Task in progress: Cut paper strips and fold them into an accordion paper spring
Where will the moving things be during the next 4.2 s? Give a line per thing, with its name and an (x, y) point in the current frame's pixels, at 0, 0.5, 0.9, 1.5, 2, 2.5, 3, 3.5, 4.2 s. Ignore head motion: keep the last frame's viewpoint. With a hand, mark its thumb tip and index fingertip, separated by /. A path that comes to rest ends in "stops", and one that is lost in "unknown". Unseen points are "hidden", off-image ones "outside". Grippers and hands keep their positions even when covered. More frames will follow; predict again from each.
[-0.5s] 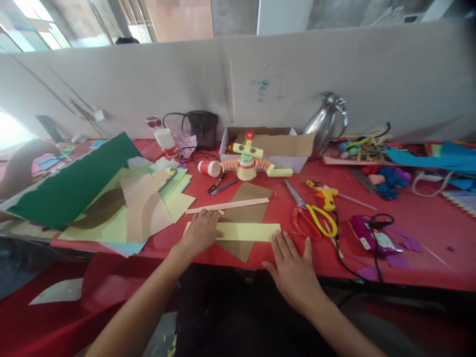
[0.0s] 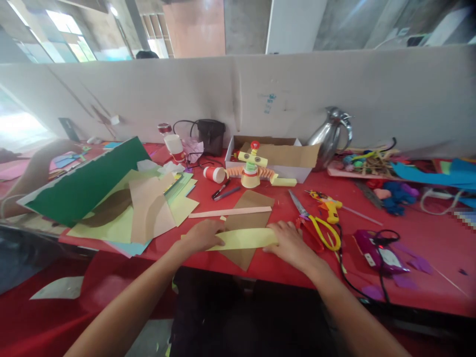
yellow paper strip: (237, 239) (242, 239) (238, 251) (223, 241) (215, 230) (172, 195) (187, 190) (194, 191) (204, 189)
red and yellow scissors: (309, 219) (309, 219) (309, 219) (309, 219) (309, 219) (311, 218) (313, 230) (272, 266) (274, 265)
left hand: (222, 242)/(225, 235) (236, 250)/(235, 247) (238, 269)/(236, 267) (214, 220)/(212, 219) (244, 245)/(245, 240) (215, 219)/(211, 218) (208, 206)/(203, 206) (210, 202)/(200, 198) (220, 208)/(211, 195)
right hand: (268, 245)/(269, 232) (252, 230)/(249, 226) (276, 207)/(272, 209) (249, 261)/(257, 277) (251, 254)/(251, 267) (309, 235)/(307, 226) (315, 242)/(319, 228) (294, 284)/(262, 265) (304, 268)/(263, 276)

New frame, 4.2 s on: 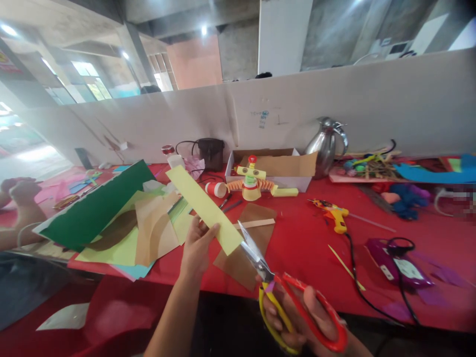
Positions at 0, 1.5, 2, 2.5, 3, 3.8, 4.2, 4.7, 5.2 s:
yellow paper strip: (205, 206) (192, 216) (194, 218) (194, 214) (202, 214) (217, 220) (220, 222) (225, 231) (229, 241)
red and yellow scissors: (277, 284) (280, 295) (285, 293) (283, 293) (281, 294) (275, 289) (275, 289) (276, 288) (272, 284)
left hand: (221, 224)/(212, 212) (217, 233)/(208, 222) (217, 234)/(208, 220) (219, 238)/(211, 222) (225, 246)/(219, 227) (229, 241)/(232, 234) (233, 248)/(232, 236) (228, 244)/(231, 237) (231, 244)/(234, 241)
right hand: (310, 286)/(268, 296) (322, 297)/(288, 332) (331, 297)/(292, 333) (328, 296)/(291, 328) (325, 294)/(284, 322) (316, 288)/(271, 310) (320, 287)/(280, 325) (319, 288)/(275, 312) (309, 280)/(271, 315)

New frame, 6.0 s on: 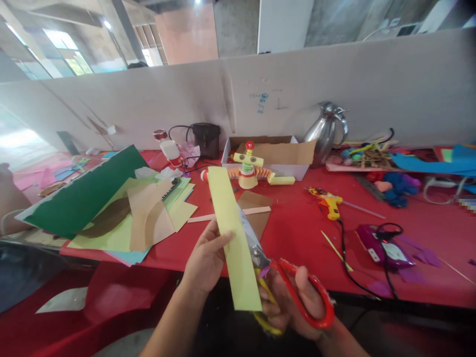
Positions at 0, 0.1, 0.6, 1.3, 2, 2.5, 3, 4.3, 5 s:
yellow paper strip: (232, 234) (230, 231) (231, 238) (242, 254) (239, 260) (242, 267) (237, 269) (233, 274) (232, 256)
red and yellow scissors: (271, 269) (268, 267) (270, 263) (270, 262) (269, 260) (267, 259) (269, 257) (288, 236) (311, 217)
left hand: (232, 230)/(232, 218) (226, 221)/(229, 218) (227, 222)/(228, 221) (231, 226)/(229, 219) (230, 224)/(232, 226) (229, 219)/(228, 218) (226, 220)/(227, 222) (223, 225)/(225, 227) (212, 212)/(208, 212)
right hand: (301, 265)/(263, 286) (301, 266)/(263, 287) (303, 261)/(260, 275) unknown

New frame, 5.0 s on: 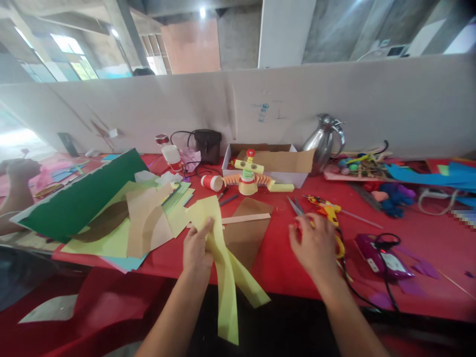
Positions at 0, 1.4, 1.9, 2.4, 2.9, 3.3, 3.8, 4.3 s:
yellow paper strip: (232, 264) (241, 239) (237, 245) stops
yellow paper offcut: (225, 293) (156, 220) stops
left hand: (213, 219)/(208, 218) (168, 211)/(159, 197) (228, 256)/(237, 252) (228, 251)/(233, 252) (221, 246)/(218, 250) (206, 246)/(202, 251) (204, 246)/(199, 251) (213, 256)/(219, 251)
right hand: (287, 229)/(290, 226) (246, 244)/(238, 241) (249, 255)/(244, 252) (266, 248)/(264, 252) (271, 247)/(273, 251) (272, 247)/(274, 251) (272, 246)/(274, 251) (270, 254)/(266, 255)

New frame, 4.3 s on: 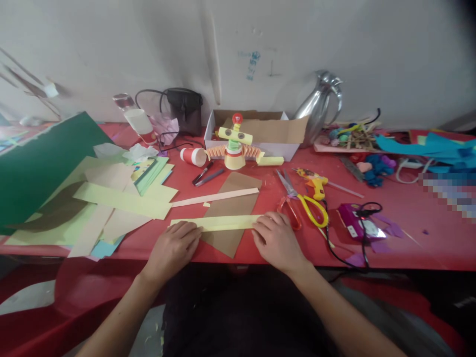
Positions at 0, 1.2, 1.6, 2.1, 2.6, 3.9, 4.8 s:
yellow paper strip: (225, 223) (225, 220) (226, 219) (227, 218) (224, 220) (220, 232) (230, 218)
left hand: (196, 237)/(203, 231) (217, 231)/(224, 226) (216, 220)/(217, 221) (217, 215)/(214, 215) (214, 216)/(212, 221) (198, 238)/(194, 244) (231, 198)/(231, 203)
right hand: (256, 230)/(252, 231) (261, 222)/(255, 224) (255, 217)/(255, 222) (253, 214)/(256, 218) (254, 215)/(257, 218) (255, 216)/(256, 220) (247, 190)/(242, 200)

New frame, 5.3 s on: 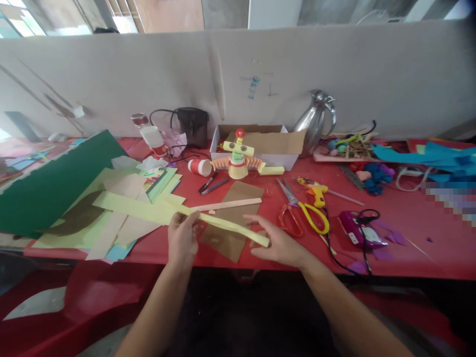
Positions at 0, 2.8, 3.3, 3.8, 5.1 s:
yellow paper strip: (222, 224) hidden (198, 226) (211, 220) (209, 231)

